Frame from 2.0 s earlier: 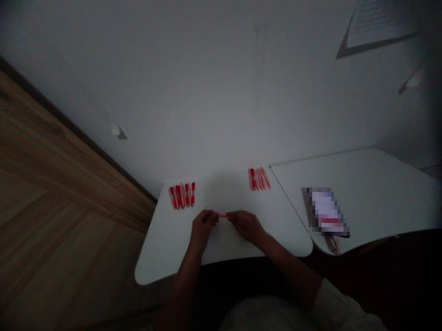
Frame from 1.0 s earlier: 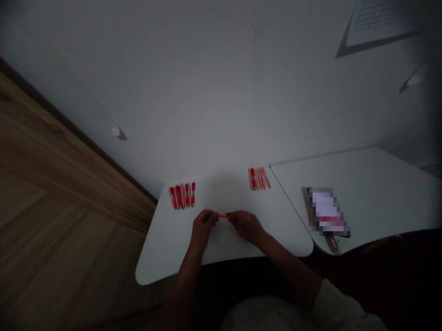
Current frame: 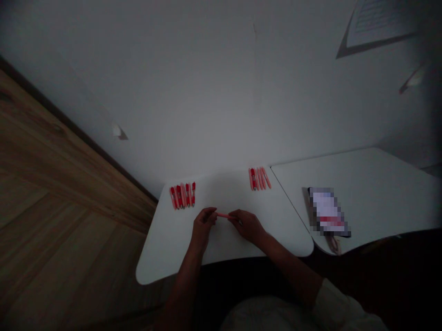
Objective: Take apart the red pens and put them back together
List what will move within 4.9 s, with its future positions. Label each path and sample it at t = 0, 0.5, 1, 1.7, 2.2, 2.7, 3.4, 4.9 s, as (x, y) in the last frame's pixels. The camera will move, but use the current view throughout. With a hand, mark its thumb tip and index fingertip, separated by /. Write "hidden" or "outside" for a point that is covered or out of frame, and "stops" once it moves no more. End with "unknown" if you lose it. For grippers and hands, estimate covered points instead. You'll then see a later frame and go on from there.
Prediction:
left hand: (216, 215)/(216, 211) (217, 215)/(216, 211) (217, 215)/(217, 216) (218, 215)/(218, 213) (217, 214)/(218, 215) (217, 215)/(218, 213) (213, 212)/(214, 209) (221, 193)/(223, 193)
right hand: (230, 220)/(229, 217) (231, 220)/(229, 217) (230, 220)/(229, 218) (230, 221)/(228, 218) (230, 222)/(227, 219) (228, 221)/(227, 220) (228, 211)/(228, 214) (231, 216)/(233, 220)

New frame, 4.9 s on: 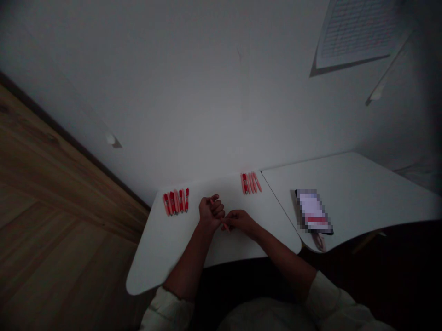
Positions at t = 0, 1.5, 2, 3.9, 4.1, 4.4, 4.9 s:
light red pen: (222, 216) (221, 215) (232, 189) (240, 186) stops
red pen with dark red grip: (187, 200) (187, 200) (187, 200) hidden (190, 198) (195, 199) (225, 212)
left hand: (213, 198)/(216, 198) (213, 194)/(216, 198) (225, 200)/(224, 196) unknown
right hand: (223, 220)/(226, 223) (222, 219)/(225, 224) (233, 195)/(235, 198) (225, 215)/(226, 217) (224, 216)/(226, 217) (225, 214)/(226, 217) (231, 203)/(232, 199)

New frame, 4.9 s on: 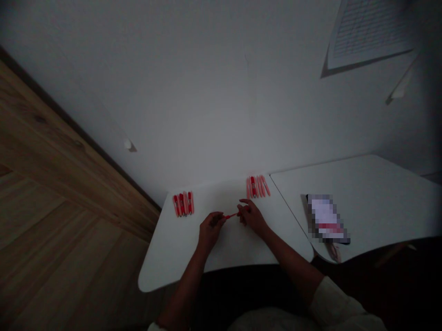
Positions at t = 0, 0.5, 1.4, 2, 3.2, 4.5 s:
left hand: (225, 220)/(222, 214) (213, 214)/(214, 212) (220, 212)/(225, 212) stops
right hand: (239, 206)/(240, 202) (234, 218)/(233, 220) (231, 222)/(229, 226) (231, 220)/(227, 219) (232, 221)/(229, 220) (234, 220)/(226, 213)

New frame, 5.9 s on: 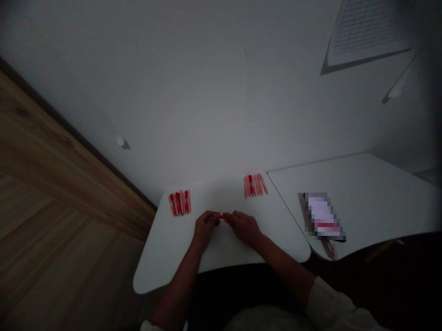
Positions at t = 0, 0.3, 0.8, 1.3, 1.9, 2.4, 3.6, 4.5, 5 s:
left hand: (219, 215)/(219, 216) (219, 224)/(221, 223) (220, 226)/(220, 230) (220, 224)/(219, 231) (221, 219)/(220, 225) (222, 215)/(221, 222) (228, 205)/(227, 211) (227, 208)/(226, 212) (225, 206)/(223, 216)
right hand: (228, 221)/(224, 215) (227, 223)/(225, 219) (227, 225)/(228, 224) (227, 224)/(228, 222) (228, 222)/(228, 219) (229, 219)/(229, 216) (232, 215)/(231, 212) stops

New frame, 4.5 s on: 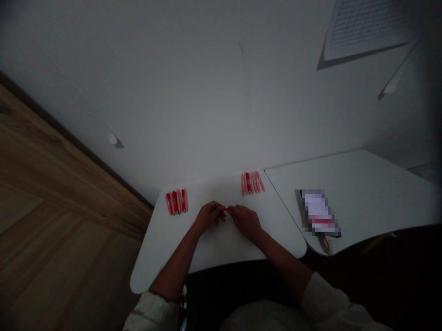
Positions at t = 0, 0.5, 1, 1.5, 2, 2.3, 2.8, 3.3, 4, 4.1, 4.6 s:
small metal pen tip: hidden hidden hidden hidden (220, 208) (212, 201) (211, 196) stops
left hand: (224, 206)/(223, 210) (222, 204)/(220, 214) (223, 209)/(223, 209) (221, 208)/(222, 207) (219, 208)/(219, 205) (211, 203)/(212, 201) (208, 200)/(212, 197) (209, 198)/(213, 197) (211, 198)/(213, 198) (211, 198)/(213, 197) (215, 201)/(215, 200)

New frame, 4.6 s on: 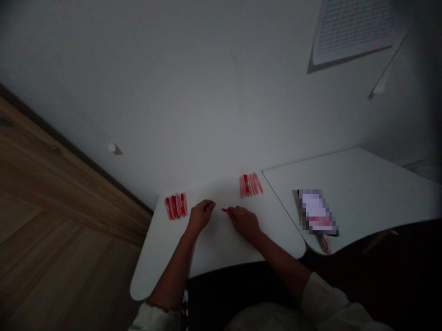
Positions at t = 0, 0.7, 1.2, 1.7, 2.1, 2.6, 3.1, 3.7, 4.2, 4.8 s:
small pen spring: hidden (219, 209) (204, 204) (207, 203) (207, 204) hidden hidden hidden hidden hidden
red ink refill: hidden hidden hidden hidden hidden hidden hidden (217, 213) (200, 211) (196, 208)
left hand: (214, 204)/(214, 204) (216, 208)/(217, 209) (202, 206)/(201, 205) (205, 205)/(206, 203) (206, 204)/(206, 203) (214, 213)/(213, 206) (218, 216)/(218, 211) (211, 213)/(212, 213) (191, 212)/(191, 212) (194, 212)/(193, 211)

